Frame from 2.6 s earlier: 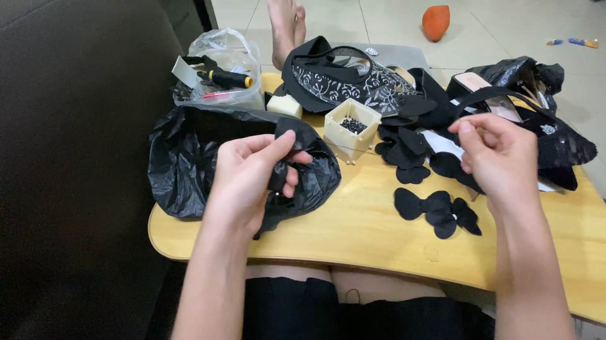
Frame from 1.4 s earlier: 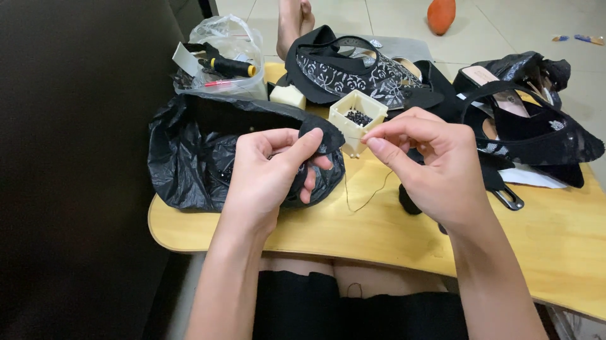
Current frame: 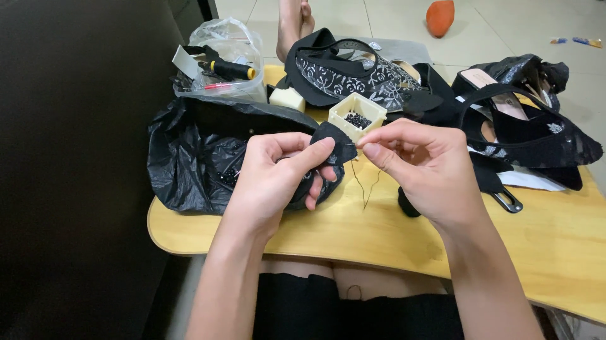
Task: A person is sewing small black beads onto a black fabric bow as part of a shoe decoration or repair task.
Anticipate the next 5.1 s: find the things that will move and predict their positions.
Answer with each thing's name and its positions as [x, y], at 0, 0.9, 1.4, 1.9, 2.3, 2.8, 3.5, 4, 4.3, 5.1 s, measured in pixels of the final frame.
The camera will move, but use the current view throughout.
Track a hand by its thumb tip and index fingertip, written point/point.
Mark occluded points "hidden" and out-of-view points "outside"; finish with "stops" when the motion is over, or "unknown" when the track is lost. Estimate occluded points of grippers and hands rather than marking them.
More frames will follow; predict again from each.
black beaded fabric bow: [327, 153] [328, 156] [329, 147] [327, 146] [309, 143] [298, 136] [313, 134] [306, 135] [310, 143] [265, 136]
sewing needle with black thread: [351, 144] [349, 148] [343, 138] [341, 139] [339, 140] [336, 141] [353, 125] [349, 130] [363, 127] [464, 98]
left hand: [326, 145]/[333, 161] [327, 148]/[333, 164] [324, 143]/[336, 152] [329, 155]/[334, 150] [313, 141]/[306, 136] [301, 128]/[298, 122] [323, 144]/[316, 129] [317, 142]/[312, 128] [323, 153]/[318, 135] [271, 129]/[265, 122]
right hand: [366, 149]/[362, 144] [362, 152]/[354, 139] [343, 172]/[338, 125] [337, 159]/[329, 136] [325, 160]/[317, 154] [354, 142]/[338, 149] [366, 138]/[349, 119] [370, 140]/[345, 125] [375, 133]/[346, 116] [489, 90]/[472, 86]

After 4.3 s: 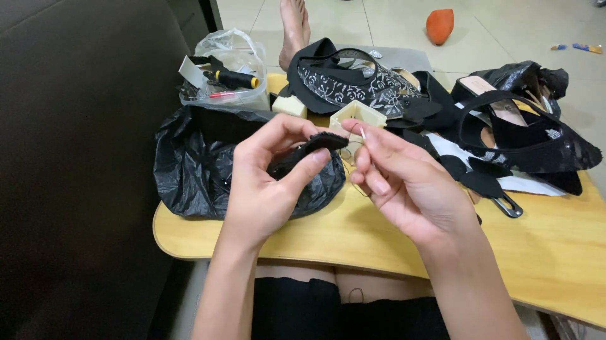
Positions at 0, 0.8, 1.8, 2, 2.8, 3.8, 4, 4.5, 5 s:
black beaded fabric bow: [311, 149] [268, 142] [247, 142] [259, 144] [310, 155] [307, 157] [315, 167] [320, 172] [311, 171]
sewing needle with black thread: [363, 134] [461, 106] hidden hidden [339, 143] [364, 141] [347, 160] [359, 157] [369, 145]
left hand: [324, 160]/[319, 142] [273, 136]/[267, 129] [249, 137]/[247, 132] [265, 135]/[263, 131] [317, 148]/[309, 149] [317, 157]/[311, 151] [327, 165]/[318, 160] [331, 170]/[321, 163] [323, 170]/[315, 163]
right hand: [375, 140]/[346, 123] [485, 97]/[469, 94] [528, 103]/[521, 99] [499, 103]/[487, 102] [352, 149]/[344, 143] [373, 150]/[363, 131] [353, 161]/[348, 161] [373, 154]/[368, 156] [379, 146]/[376, 144]

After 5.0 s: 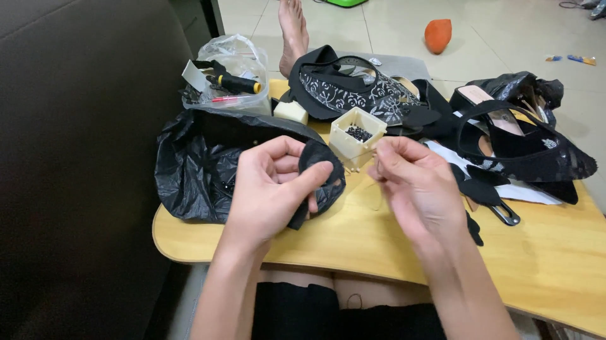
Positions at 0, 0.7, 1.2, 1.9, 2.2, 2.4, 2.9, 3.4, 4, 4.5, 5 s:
black beaded fabric bow: [314, 172] [305, 166] [318, 179] [356, 206] [351, 223] stops
sewing needle with black thread: [371, 147] [358, 156] hidden hidden hidden hidden hidden hidden hidden hidden hidden
black thread snips: [501, 211] [501, 211] [499, 203] [498, 195] [497, 193] [463, 182] [436, 169] [384, 199] [386, 199] [385, 200] [402, 189]
rounded black fabric cutout: [480, 192] [480, 192] [480, 192] [480, 192] [493, 178] [467, 174] [409, 162] [400, 175] stops
left hand: [325, 171]/[318, 164] [314, 162]/[312, 157] [331, 198]/[328, 166] [363, 216]/[353, 203] [356, 202]/[351, 203] [354, 196]/[350, 196] [348, 190]/[342, 192] [348, 181]/[348, 189] [351, 181]/[351, 188] [356, 182]/[359, 188] [351, 170]/[354, 178]
right hand: [381, 148]/[378, 147] [361, 158]/[359, 159] [513, 128]/[507, 124] [496, 208]/[501, 189] [510, 205]/[508, 204] [479, 197]/[470, 191] [445, 163]/[447, 208] [373, 196]/[378, 213] [370, 190]/[372, 210] [365, 189]/[368, 208] [373, 205]/[379, 199]

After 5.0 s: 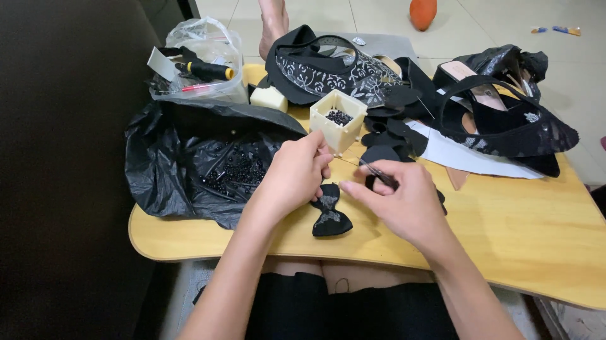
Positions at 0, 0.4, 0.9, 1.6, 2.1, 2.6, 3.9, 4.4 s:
black thread snips: [377, 173] [375, 159] [367, 192] [374, 186] [364, 180] [360, 177] [375, 179] [374, 182]
left hand: [328, 156]/[331, 164] [323, 164]/[320, 170] [318, 160]/[317, 166] [317, 161]/[317, 165] [315, 159]/[315, 168] stops
right hand: [351, 190]/[357, 184] [359, 181]/[356, 180] [360, 199]/[358, 194] [358, 190]/[360, 182] [336, 186]/[336, 185] [335, 182]/[335, 186] [347, 169]/[354, 173] [369, 171]/[373, 180]

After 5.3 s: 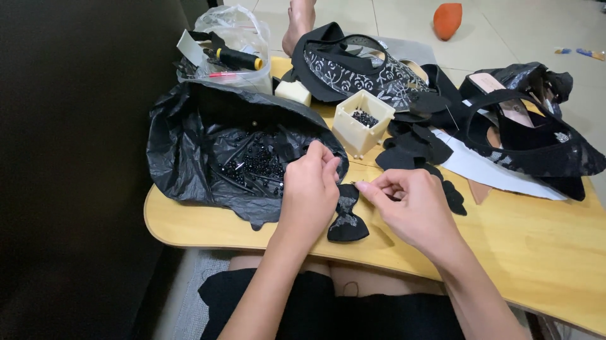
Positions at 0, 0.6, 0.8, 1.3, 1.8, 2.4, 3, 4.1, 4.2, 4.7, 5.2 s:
black beaded fabric bow: [346, 213] [346, 213] [346, 213] [346, 213] [346, 213] [341, 211] [346, 238] [355, 129] stops
black thread snips: [390, 194] [392, 191] [389, 189] [388, 190] [384, 186] [462, 181] stops
left hand: [334, 157]/[335, 168] [335, 157]/[336, 166] [334, 157]/[335, 166] [334, 157]/[335, 166] [336, 158]/[336, 167] [328, 160]/[330, 162] [325, 153]/[331, 148] [332, 115]/[336, 122] stops
right hand: [365, 188]/[366, 196] [366, 188]/[368, 196] [368, 188]/[370, 197] [366, 189]/[367, 200] [366, 185]/[366, 196] [354, 212]/[342, 197] [348, 271]/[339, 224] [381, 165]/[366, 129] [384, 158]/[367, 125] [403, 126]/[379, 129] [395, 133]/[378, 131]

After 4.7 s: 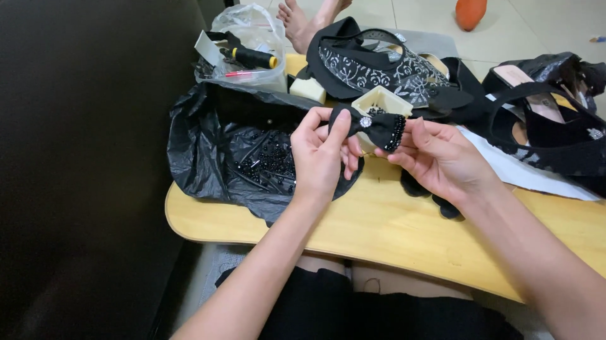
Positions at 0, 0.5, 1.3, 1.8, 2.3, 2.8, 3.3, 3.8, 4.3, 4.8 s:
left hand: [342, 113]/[346, 121] [345, 114]/[348, 119] [351, 120]/[346, 115] [360, 119]/[360, 125] [376, 130]/[369, 138] [358, 121]/[363, 134] [352, 121]/[360, 138] [352, 121]/[360, 137] [349, 120]/[357, 137] [348, 124]/[356, 141]
right hand: [420, 122]/[395, 125] [411, 129]/[394, 127] [428, 108]/[394, 118] [396, 122]/[383, 128] [406, 117]/[386, 126] [396, 150]/[389, 117] [398, 142]/[390, 115] [387, 151]/[400, 109] [388, 144]/[401, 108] [388, 143]/[405, 110]

